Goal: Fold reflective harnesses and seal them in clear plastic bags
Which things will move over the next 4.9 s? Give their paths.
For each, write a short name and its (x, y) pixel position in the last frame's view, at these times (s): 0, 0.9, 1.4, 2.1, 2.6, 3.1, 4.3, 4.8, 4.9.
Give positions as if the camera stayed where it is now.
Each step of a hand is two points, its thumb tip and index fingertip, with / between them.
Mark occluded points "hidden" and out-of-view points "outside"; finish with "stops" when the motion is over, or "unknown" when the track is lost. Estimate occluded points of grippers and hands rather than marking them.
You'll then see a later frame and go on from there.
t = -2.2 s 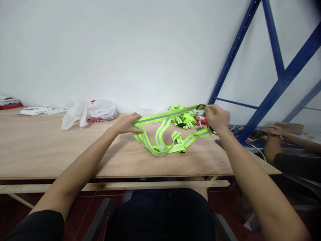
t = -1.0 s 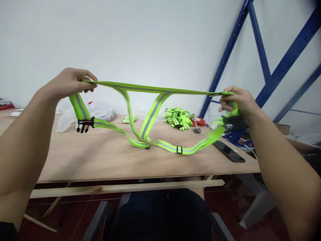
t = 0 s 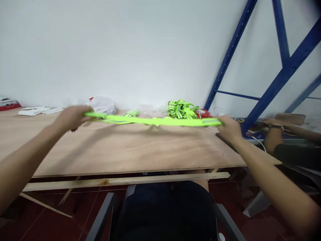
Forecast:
neon green reflective harness: (154, 121) (152, 135) (150, 135) (149, 139) stops
left hand: (98, 115)/(92, 114) (85, 143)/(87, 136) unknown
right hand: (219, 123)/(212, 118) (204, 149)/(203, 142) (206, 148)/(205, 149) (206, 147)/(209, 149) (206, 147)/(209, 150) (207, 147)/(209, 150) (207, 148)/(209, 149) (207, 147)/(208, 148) (208, 147)/(208, 147)

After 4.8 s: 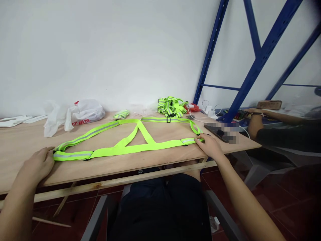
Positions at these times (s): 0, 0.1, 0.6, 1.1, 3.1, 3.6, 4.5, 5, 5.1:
right hand: (196, 139)/(197, 139) (196, 139)/(196, 138) (196, 138)/(198, 133) (196, 138)/(198, 139) (195, 138)/(195, 137) (195, 138)/(196, 137) (195, 138)/(196, 134) stops

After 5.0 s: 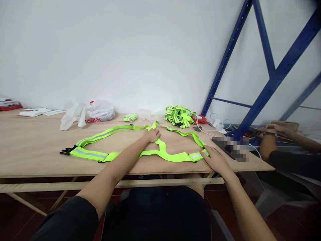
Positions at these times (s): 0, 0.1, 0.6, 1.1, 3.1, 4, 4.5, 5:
neon green reflective harness: (148, 144) (148, 144) (148, 143) (148, 143) (149, 142) (156, 145) (152, 145) (152, 144)
left hand: (161, 133)/(159, 133) (161, 133)/(159, 133) (161, 134)/(159, 133) (160, 134)/(159, 133) (86, 125)/(80, 125) (155, 162)/(159, 158) (141, 161)/(145, 154) (138, 161)/(142, 155)
right hand: (202, 151)/(203, 146) (201, 152)/(203, 146) (201, 152)/(203, 146) (201, 152)/(203, 146) (200, 151)/(203, 146) (209, 151)/(208, 150) (210, 151)/(213, 149) (209, 151)/(213, 147)

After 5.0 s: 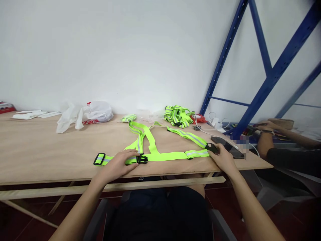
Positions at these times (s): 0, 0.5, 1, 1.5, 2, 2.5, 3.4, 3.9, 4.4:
left hand: (138, 163)/(141, 156) (143, 163)/(143, 153) (144, 158)/(144, 150) (144, 159)/(146, 152) (145, 160)/(147, 152) (147, 164)/(148, 155) (146, 165)/(147, 153) (110, 167)/(113, 157) (125, 157)/(124, 153)
right hand: (209, 150)/(213, 147) (168, 153)/(165, 149) (164, 160)/(161, 152) (166, 158)/(164, 150) (166, 157)/(164, 150) (164, 161)/(161, 153) (163, 165)/(162, 151) (186, 161)/(181, 153) (203, 143)/(197, 138)

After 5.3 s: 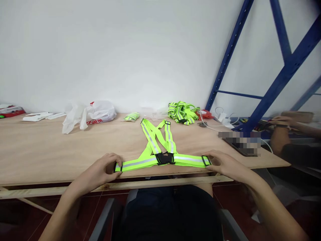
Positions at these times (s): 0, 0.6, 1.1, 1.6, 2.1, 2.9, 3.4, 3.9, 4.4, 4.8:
neon green reflective harness: (160, 147) (161, 147) (160, 149) (159, 149) (158, 148) (164, 153) (165, 152) (165, 152) (164, 148) (162, 146)
left hand: (121, 171)/(122, 167) (167, 125)/(170, 122) (166, 124)/(166, 122) (157, 122)/(158, 120) (153, 126)/(148, 121) (159, 126)/(158, 121) (153, 125)/(153, 123) (151, 124)/(150, 124) (141, 138)/(142, 134) (127, 168)/(132, 160)
right hand: (205, 165)/(199, 156) (172, 170)/(170, 152) (172, 172)/(169, 154) (172, 172)/(168, 155) (172, 171)/(169, 155) (174, 169)/(164, 163) (174, 170)/(165, 164) (173, 169)/(164, 163) (174, 162)/(165, 157) (169, 159)/(164, 159)

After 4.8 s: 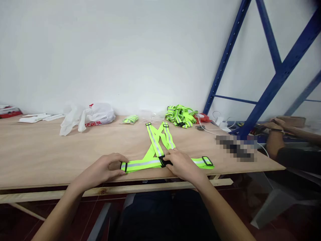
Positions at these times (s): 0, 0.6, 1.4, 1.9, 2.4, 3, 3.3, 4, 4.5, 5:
neon green reflective harness: (160, 149) (166, 149) (165, 146) (167, 148) (166, 147) (159, 144) stops
left hand: (125, 171)/(130, 163) (163, 137)/(158, 132) (190, 159)/(187, 154) (188, 166)/(186, 164) (181, 173)/(178, 169) (180, 185)/(178, 177) (157, 160)/(158, 161) unknown
right hand: (167, 162)/(162, 162) (167, 169)/(161, 162) (206, 149)/(203, 154) (211, 166)/(197, 158) (201, 154)/(195, 144) (151, 159)/(148, 151) (152, 154)/(148, 151) (177, 160)/(173, 160) (173, 164)/(166, 163) (173, 166)/(166, 163)

